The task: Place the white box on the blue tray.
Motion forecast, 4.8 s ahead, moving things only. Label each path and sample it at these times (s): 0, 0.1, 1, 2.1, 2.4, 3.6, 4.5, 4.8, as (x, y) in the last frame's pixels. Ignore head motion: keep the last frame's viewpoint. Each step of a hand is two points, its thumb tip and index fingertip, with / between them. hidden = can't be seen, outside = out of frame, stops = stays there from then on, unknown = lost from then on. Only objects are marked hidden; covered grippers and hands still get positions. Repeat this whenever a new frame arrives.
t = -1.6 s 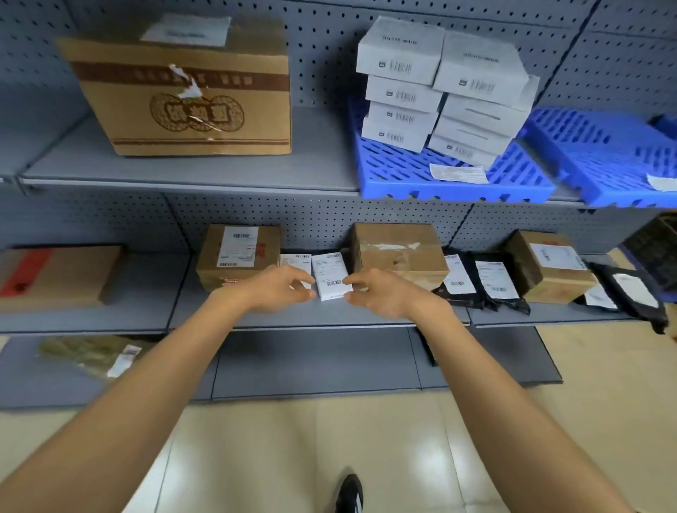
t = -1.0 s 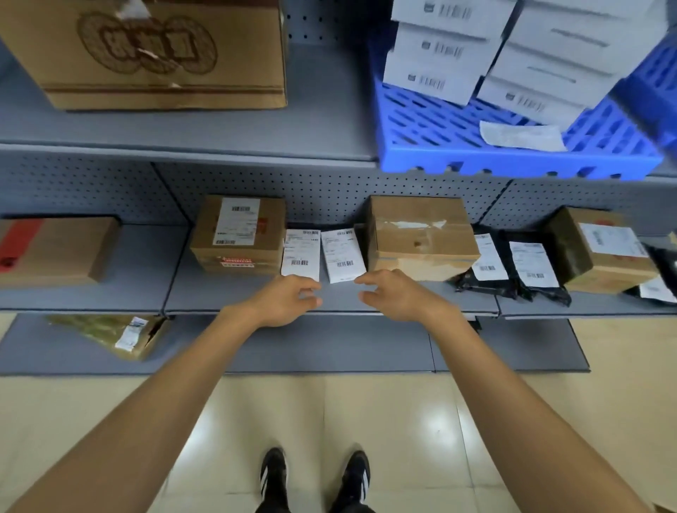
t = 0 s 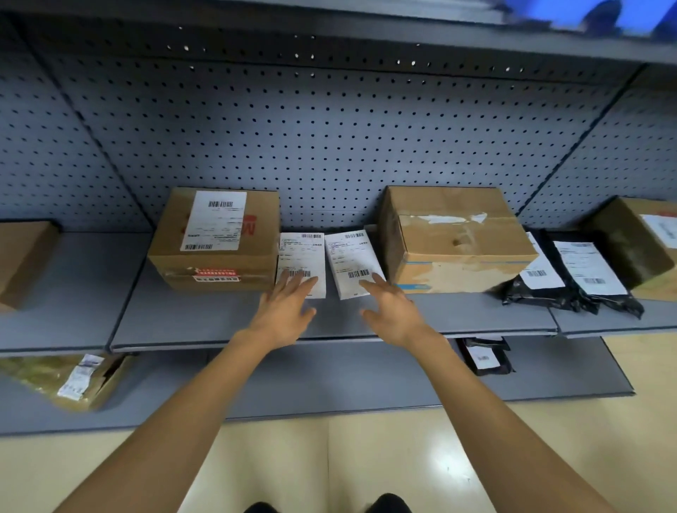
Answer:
small white box with label: (301, 263) (301, 263) (303, 275) (302, 295) (340, 305) outside hidden hidden
small white box with label: (353, 263) (353, 263) (358, 276) (373, 304) (432, 327) hidden hidden hidden
left hand: (312, 307)/(314, 275) (312, 306)/(314, 274) (309, 320)/(308, 293) (306, 346)/(309, 305) (336, 365)/(344, 316) unknown
right hand: (364, 309)/(362, 279) (365, 306)/(362, 274) (347, 313)/(353, 288) (360, 347)/(363, 310) (416, 377)/(424, 326) unknown

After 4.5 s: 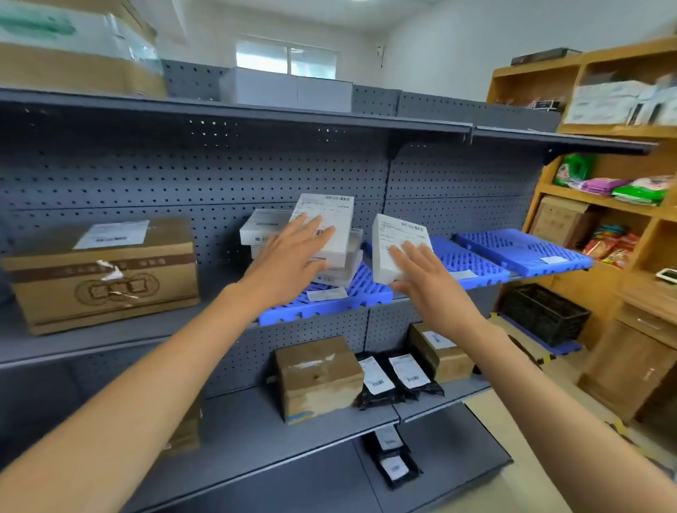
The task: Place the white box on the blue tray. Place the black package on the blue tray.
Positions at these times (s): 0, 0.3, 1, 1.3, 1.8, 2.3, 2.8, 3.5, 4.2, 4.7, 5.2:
small white box with label: (322, 227) (279, 213) (281, 217) (280, 218) (268, 214) (268, 214) (268, 214) (268, 214) hidden hidden hidden
small white box with label: (401, 248) (365, 226) (327, 220) (326, 219) (328, 220) (328, 220) (328, 220) (328, 220) (328, 220) (328, 220) hidden
left hand: (325, 260)/(329, 223) (289, 234)/(285, 202) (282, 229)/(280, 201) (275, 231)/(276, 204) (297, 237)/(301, 218) (442, 339)/(443, 326) (498, 408)/(483, 392) (428, 367)/(423, 361) (428, 366)/(421, 362) (411, 383)/(402, 369) (397, 402)/(389, 378)
right hand: (401, 282)/(396, 245) (365, 254)/(356, 220) (319, 228)/(322, 201) (324, 230)/(326, 202) (363, 257)/(367, 221) (499, 344)/(489, 326) (536, 416)/(531, 414) (463, 376)/(457, 370) (460, 373)/(454, 373) (447, 384)/(436, 375) (436, 393)/(422, 376)

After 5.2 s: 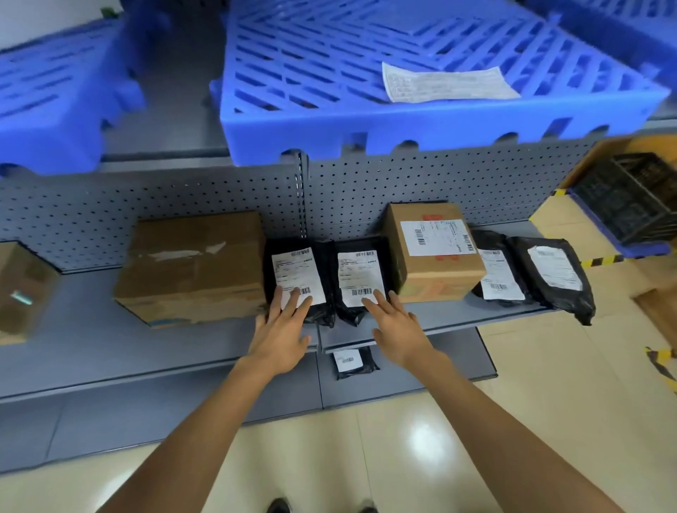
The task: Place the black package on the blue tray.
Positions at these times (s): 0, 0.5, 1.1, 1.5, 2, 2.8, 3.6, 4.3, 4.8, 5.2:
black package with white label: (298, 278) (298, 278) (298, 285) (299, 294) (302, 304) (450, 320) (675, 141) (359, 5) (307, 54) (308, 64)
black package with white label: (360, 279) (360, 279) (359, 289) (362, 303) (377, 326) outside hidden outside outside outside
left hand: (305, 333)/(306, 293) (297, 325)/(302, 287) (288, 330)/(301, 299) (277, 346)/(296, 311) (264, 346)/(292, 306) (470, 413)/(507, 373) unknown
right hand: (379, 328)/(367, 297) (379, 319)/(360, 288) (382, 327)/(359, 296) (388, 343)/(367, 314) (405, 382)/(383, 350) outside unknown

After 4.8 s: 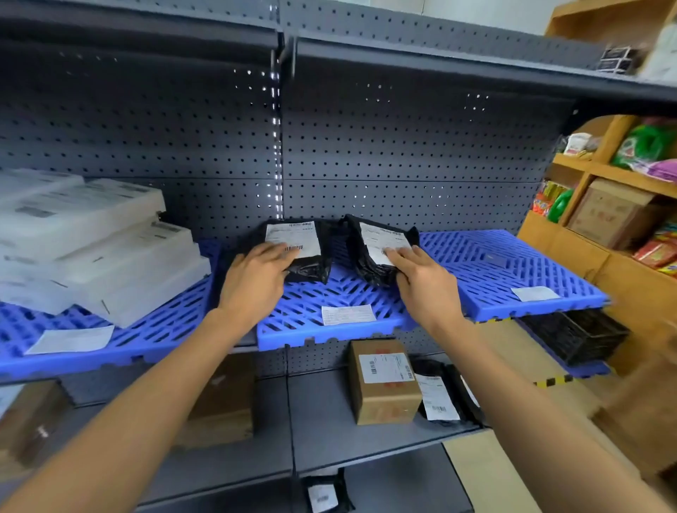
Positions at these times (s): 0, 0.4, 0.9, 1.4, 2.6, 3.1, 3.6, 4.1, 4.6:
black package with white label: (381, 249) (370, 259) (383, 267) stops
left hand: (276, 270)/(292, 247) (299, 281)/(298, 253) (373, 288)/(376, 264) (478, 407)/(476, 395) (498, 403)/(492, 396) (468, 402)/(462, 388) (458, 417)/(455, 390) (453, 428)/(446, 388) (439, 416)/(447, 391)
right hand: (406, 274)/(389, 254) (391, 279)/(384, 254) (439, 300)/(431, 289) (521, 430)/(517, 421) (552, 444)/(543, 433) (524, 425)/(510, 411) (506, 434)/(501, 404) (482, 434)/(483, 396) (489, 427)/(480, 403)

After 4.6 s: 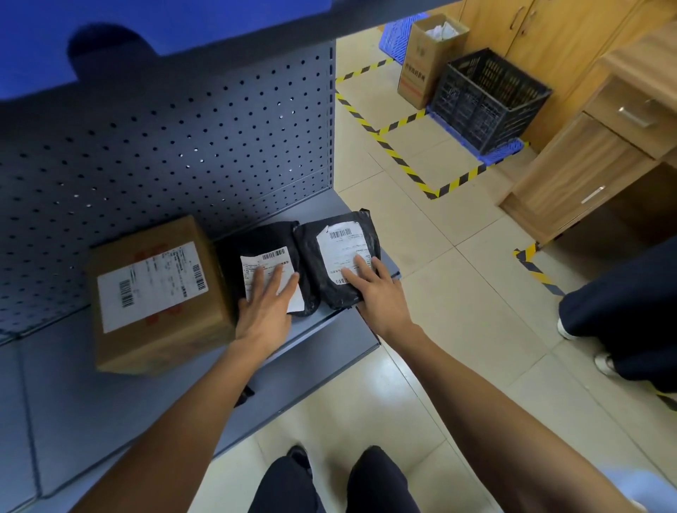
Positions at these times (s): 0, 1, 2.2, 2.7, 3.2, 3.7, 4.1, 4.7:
black package with white label: (270, 276) (395, 257) hidden hidden hidden hidden hidden hidden
black package with white label: (342, 254) (510, 287) hidden hidden hidden hidden hidden hidden
left hand: (285, 312)/(293, 271) (380, 293)/(414, 254) unknown
right hand: (359, 300)/(346, 270) (543, 361)/(534, 303) unknown

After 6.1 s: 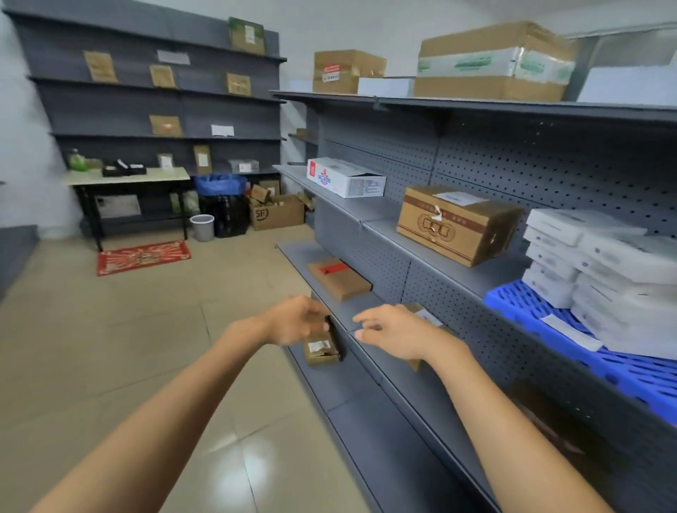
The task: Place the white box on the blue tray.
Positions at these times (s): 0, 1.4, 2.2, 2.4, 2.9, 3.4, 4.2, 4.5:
left hand: (328, 329)/(326, 320) (232, 232)/(236, 231) (198, 203)/(202, 203) (199, 193)/(202, 194) (202, 180)/(204, 181) (217, 160)/(223, 160) (265, 116)/(271, 114) (268, 91)/(273, 88)
right hand: (357, 330)/(354, 315) (250, 228)/(250, 225) (216, 200)/(216, 200) (219, 190)/(217, 191) (219, 179)/(219, 180) (230, 158)/(233, 158) (270, 116)/(272, 115) (275, 94)/(276, 92)

